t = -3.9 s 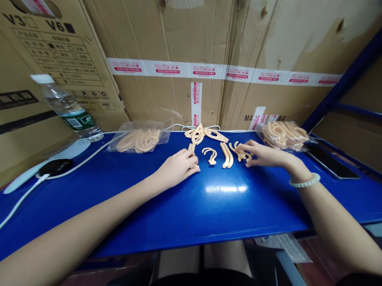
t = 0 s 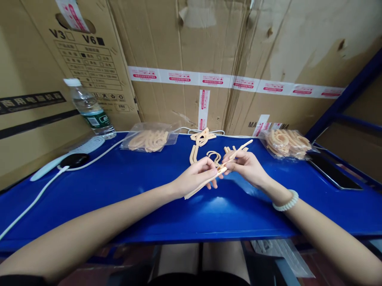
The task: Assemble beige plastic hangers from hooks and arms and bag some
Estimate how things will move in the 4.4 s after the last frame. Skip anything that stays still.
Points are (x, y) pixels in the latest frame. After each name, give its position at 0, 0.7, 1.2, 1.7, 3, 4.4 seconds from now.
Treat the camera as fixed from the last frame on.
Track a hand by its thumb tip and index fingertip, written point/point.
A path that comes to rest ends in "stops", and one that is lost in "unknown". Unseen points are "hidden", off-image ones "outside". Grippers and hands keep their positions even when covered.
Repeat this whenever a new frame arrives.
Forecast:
beige folding plastic hanger: (214, 175) (207, 191) (202, 186) (205, 185) (206, 169) (202, 166)
beige hanger extension strip: (241, 149) (241, 171) (267, 139) hidden hidden hidden
left hand: (223, 170)/(214, 173) (219, 175)/(212, 187) (221, 170)/(218, 180) (216, 167)/(218, 168) (209, 161)/(209, 165) (205, 156)/(205, 165)
right hand: (225, 166)/(225, 163) (227, 171)/(222, 179) (249, 143)/(245, 146) (257, 151)/(252, 150) (216, 176)/(217, 180) (225, 165)/(220, 168)

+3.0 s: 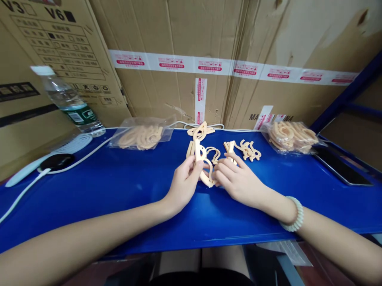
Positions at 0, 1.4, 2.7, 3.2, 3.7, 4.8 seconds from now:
beige folding plastic hanger: (203, 171) (199, 168) (204, 155) (205, 159) (202, 175) (190, 169)
beige plastic hanger arm: (230, 156) (225, 150) (234, 154) stops
small beige hanger clip: hidden hidden (213, 151) (228, 152) (231, 179) (246, 148)
beige plastic hanger hook: (208, 168) (206, 167) (211, 181) (212, 180) (201, 193) (204, 172)
left hand: (207, 160)/(207, 164) (202, 155)/(203, 164) (207, 161)/(210, 152) (204, 162)/(211, 153) (211, 170)/(210, 169) (202, 151)/(203, 152)
right hand: (215, 176)/(216, 180) (226, 163)/(220, 166) (221, 178)/(218, 173) (228, 157)/(232, 155) (218, 170)/(219, 180) (251, 146)/(242, 149)

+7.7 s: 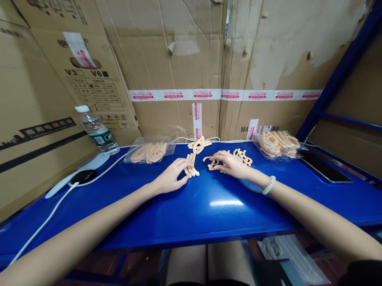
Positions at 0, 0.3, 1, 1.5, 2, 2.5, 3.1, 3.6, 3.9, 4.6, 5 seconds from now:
beige folding plastic hanger: (188, 166) (186, 157) stops
beige folding plastic hanger: (199, 145) (199, 145) (199, 145) (203, 141) (211, 136) (214, 166) (200, 165) (198, 163) (205, 165) (198, 184) (199, 185)
beige hanger extension strip: hidden hidden hidden hidden hidden hidden hidden (245, 143) (238, 149) (230, 166) (236, 175)
left hand: (189, 175)/(195, 169) (199, 187)/(203, 169) (199, 160)/(201, 150) (207, 148)/(202, 140) (209, 144)/(209, 138) (213, 182)/(214, 170) (202, 161)/(198, 155) (196, 157)/(195, 155) (212, 173)/(211, 173) (215, 177)/(211, 190) (216, 179)/(211, 191)
right hand: (214, 166)/(210, 161) (235, 167)/(229, 157) (230, 152)/(227, 150) (229, 156)/(231, 163) (234, 149)/(231, 152) (216, 174)/(215, 172) (219, 166)/(223, 169) (229, 155)/(232, 157) (222, 165)/(223, 162) (217, 175)/(217, 178) (222, 178)/(218, 184)

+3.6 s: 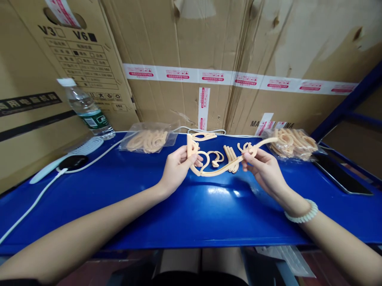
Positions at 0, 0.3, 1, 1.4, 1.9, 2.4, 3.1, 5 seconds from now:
beige folding plastic hanger: (206, 167) (216, 171) (207, 196) (207, 197) (204, 183) (203, 185) (212, 177) (211, 181)
beige hanger extension strip: (264, 143) (254, 150) (242, 169) (248, 181) (276, 129) hidden hidden hidden
beige plastic hanger arm: hidden hidden hidden hidden hidden (212, 182) (223, 169) (232, 163)
left hand: (202, 154)/(200, 151) (219, 175)/(217, 174) (222, 180)/(215, 193) (223, 182)/(216, 194) (218, 168)/(218, 170) (215, 161)/(218, 164) (215, 169)/(214, 172) (210, 167)/(210, 172)
right hand: (242, 155)/(244, 157) (231, 167)/(232, 163) (226, 178)/(224, 181) (231, 182)/(225, 188) (263, 143)/(258, 139) (255, 150)/(253, 144) (222, 190)/(218, 191) unknown

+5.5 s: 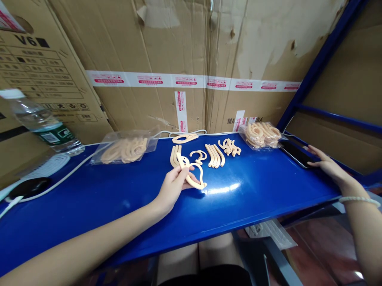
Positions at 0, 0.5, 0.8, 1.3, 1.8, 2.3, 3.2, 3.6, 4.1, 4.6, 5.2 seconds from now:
beige folding plastic hanger: (191, 172) (191, 173) (191, 166) (188, 164) (191, 162) (184, 174) (175, 178) (179, 171) (181, 168) (181, 162) (171, 161)
small beige hanger clip: hidden hidden hidden (190, 153) (206, 162) (203, 167) (229, 140) (229, 144) hidden hidden hidden
beige plastic hanger hook: (199, 171) (199, 171) (200, 167) (206, 177) (200, 181) (187, 192) (181, 181) (190, 169) (191, 160) (198, 168) (201, 166)
left hand: (193, 164)/(193, 168) (192, 164)/(195, 167) (196, 166)/(196, 160) (191, 163)/(189, 157) (191, 165)/(193, 160) (191, 168)/(191, 165) (183, 158)/(186, 165) (183, 152)/(181, 158) (182, 149)/(177, 154) (195, 172)/(196, 168) (192, 171)/(190, 174)

